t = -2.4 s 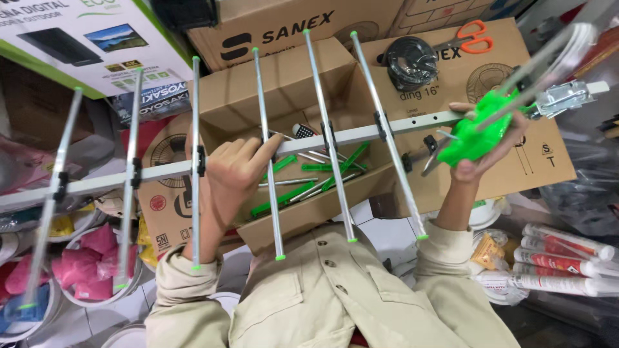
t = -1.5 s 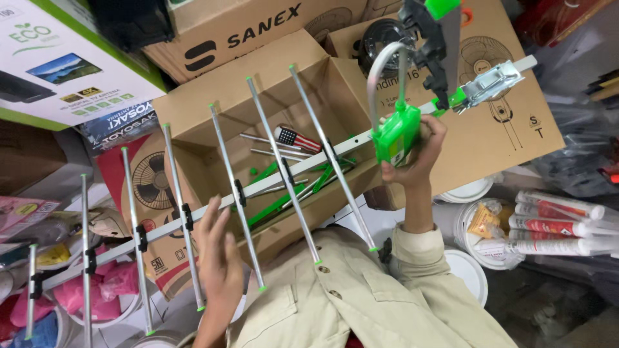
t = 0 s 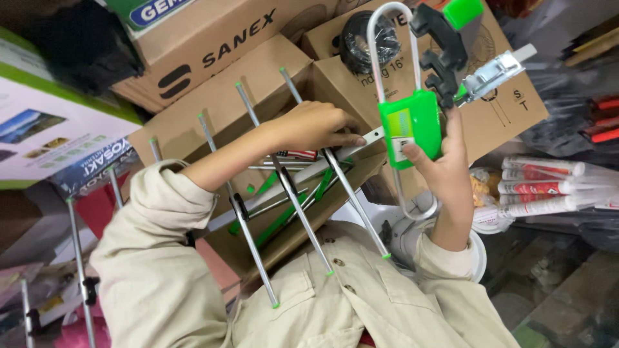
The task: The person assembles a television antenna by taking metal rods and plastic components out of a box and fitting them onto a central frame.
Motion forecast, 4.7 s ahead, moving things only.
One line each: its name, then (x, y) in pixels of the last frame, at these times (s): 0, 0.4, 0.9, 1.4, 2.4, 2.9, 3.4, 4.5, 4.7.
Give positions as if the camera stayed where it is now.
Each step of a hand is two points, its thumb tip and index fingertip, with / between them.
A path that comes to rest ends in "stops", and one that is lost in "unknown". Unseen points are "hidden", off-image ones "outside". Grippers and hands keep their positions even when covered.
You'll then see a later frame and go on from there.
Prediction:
aluminium antenna frame with green-tipped rods: (240, 206) (255, 196) (306, 168) (343, 127) (329, 120) (325, 121) (328, 123) (330, 118) (331, 116)
green dipole box with metal loop: (411, 128) (429, 117) (528, 55) (516, 36) (511, 59) (507, 54) (499, 48) stops
left hand: (360, 144)/(359, 134) (384, 154)/(373, 132) (464, 104)/(439, 83) (463, 74)/(448, 67) (456, 72)/(430, 66) (456, 72)/(435, 64) (453, 69)/(432, 66) (452, 70)/(430, 65) (454, 67)/(434, 60)
right hand: (405, 147)/(435, 101) (447, 126)/(444, 103) (561, 51)/(547, 33) (538, 32)/(529, 19) (548, 52)/(511, 54) (544, 45)/(508, 57) (536, 37)/(504, 41) (515, 44)/(493, 32) (515, 42)/(494, 30)

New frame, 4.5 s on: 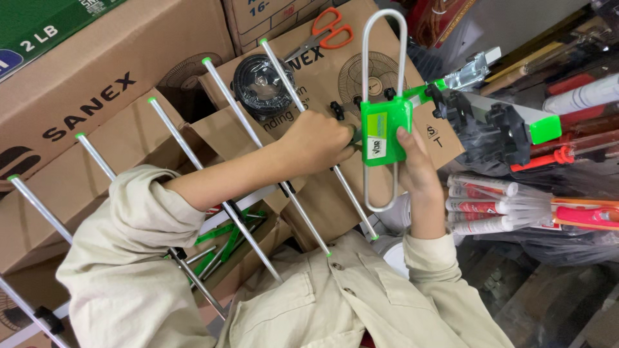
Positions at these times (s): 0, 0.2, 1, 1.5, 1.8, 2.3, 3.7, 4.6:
green dipole box with metal loop: (386, 130) (386, 131) (383, 123) (377, 122) (376, 120) (373, 118) (375, 120) (405, 142)
left hand: (349, 150)/(329, 145) (350, 149)/(332, 142) (351, 149)/(346, 109) (343, 149)/(378, 91) (344, 149)/(373, 89) (341, 147)/(373, 85) (347, 149)/(358, 70) (341, 125)/(332, 45)
right hand: (400, 130)/(386, 111) (399, 129)/(385, 111) (385, 118)/(389, 82) (408, 122)/(412, 91) (376, 161)/(408, 130) (389, 137)/(392, 119) (398, 149)/(401, 121) (421, 164)/(391, 143)

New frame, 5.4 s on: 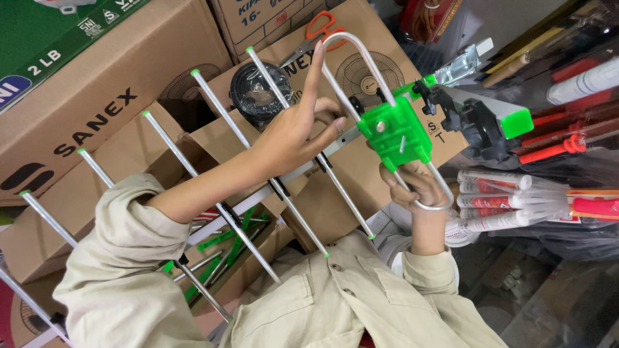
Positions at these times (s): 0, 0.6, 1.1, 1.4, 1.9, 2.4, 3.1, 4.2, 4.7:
green dipole box with metal loop: (395, 133) (377, 140) (366, 138) (369, 135) (374, 135) (354, 142) (301, 127) (330, 133) (400, 162)
left hand: (340, 126)/(313, 50) (327, 104)/(299, 39) (328, 101)/(296, 33) (331, 111)/(303, 37) (332, 111)/(308, 38) (337, 145)/(320, 54) (264, 61)/(287, 50) (304, 75)/(295, 52) (300, 68)/(312, 54)
right hand: (399, 171)/(378, 147) (418, 156)/(404, 138) (409, 146)/(389, 138) (407, 140)/(389, 152) (400, 147)/(395, 158) (357, 186)/(362, 159) (366, 136)/(352, 126) (374, 190)/(372, 158) (490, 154)/(455, 184)

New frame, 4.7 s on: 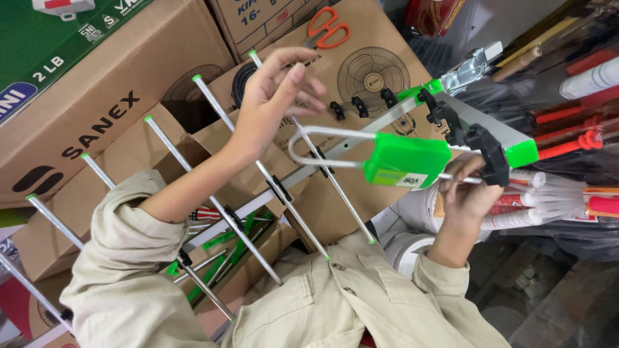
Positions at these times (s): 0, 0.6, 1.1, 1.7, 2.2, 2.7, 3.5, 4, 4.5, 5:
aluminium antenna frame with green-tipped rods: (232, 217) (232, 217) (232, 217) (232, 217) (232, 217) (232, 217) (232, 217) (230, 214) (230, 196) (236, 154)
green dipole box with metal loop: (406, 161) (355, 190) (348, 135) (391, 120) (381, 127) (379, 128) (359, 135) (355, 135) (363, 107) (383, 80)
left hand: (299, 70)/(312, 55) (340, 181)/(350, 171) (338, 158)/(344, 133) (324, 90)/(335, 75) (324, 92)/(337, 80) (323, 90)/(336, 79) (350, 175)/(377, 125) (343, 175)/(371, 126) (341, 151)/(366, 87) (359, 104)/(374, 64)
right hand: (499, 154)/(463, 185) (439, 130)/(423, 169) (389, 169)/(370, 131) (410, 157)/(387, 146) (401, 154)/(389, 141) (403, 150)/(393, 145) (386, 158)/(373, 155) (399, 120)/(391, 93) (407, 91)/(400, 78) (429, 72)/(421, 75)

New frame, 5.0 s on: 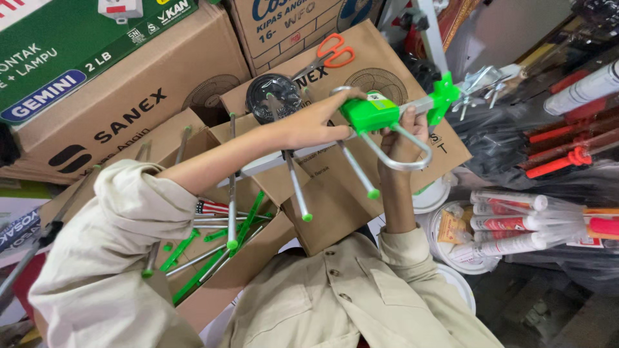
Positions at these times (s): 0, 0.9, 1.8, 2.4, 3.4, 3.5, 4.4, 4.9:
aluminium antenna frame with green-tipped rods: (234, 174) (226, 180) (226, 182) (202, 166) (196, 158) (192, 165) (186, 154) (190, 162)
green dipole box with metal loop: (370, 112) (349, 120) (349, 126) (338, 106) (368, 93) (359, 106) (326, 103) (325, 113)
left hand: (349, 133)/(363, 99) (327, 123)/(341, 98) (337, 211)/(337, 189) (322, 140)/(316, 95) (332, 125)/(330, 84) (327, 134)/(322, 94) (305, 127)/(291, 60) (313, 126)/(296, 91)
right hand: (414, 107)/(408, 109) (366, 127)/(357, 108) (360, 135)/(360, 114) (355, 119)/(356, 91) (402, 121)/(380, 90) (385, 134)/(372, 113) (353, 121)/(337, 103) (353, 134)/(338, 122)

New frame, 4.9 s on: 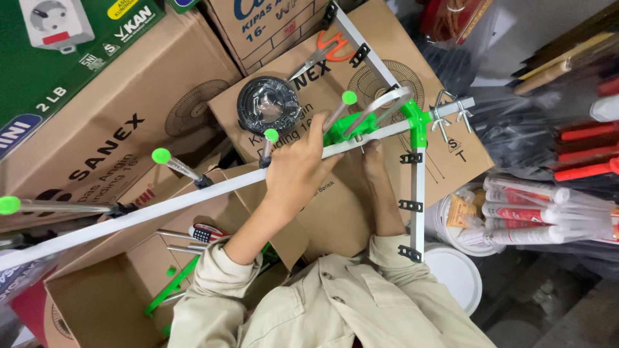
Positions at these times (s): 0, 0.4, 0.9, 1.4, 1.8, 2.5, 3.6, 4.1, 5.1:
aluminium antenna frame with green-tipped rods: (206, 191) (212, 189) (220, 193) (225, 169) (226, 175) (141, 226) (72, 274) (99, 264) (107, 266)
green dipole box with metal loop: (350, 127) (351, 125) (354, 129) (351, 121) (351, 131) (342, 139) hidden hidden hidden
left hand: (342, 155)/(325, 117) (340, 152)/(327, 113) (340, 163)/(332, 117) (342, 149)/(324, 116) (339, 157)/(325, 118) (214, 230)/(221, 213) (110, 262)/(111, 239) (138, 258)/(131, 237) (141, 261)/(137, 243)
right hand: (378, 144)/(360, 126) (376, 141)/(357, 119) (375, 146)/(359, 122) (364, 149)/(362, 134) (365, 154)/(384, 136) (346, 148)/(371, 131) (226, 268)/(223, 268) (173, 237)/(182, 223) (208, 258)/(202, 240)

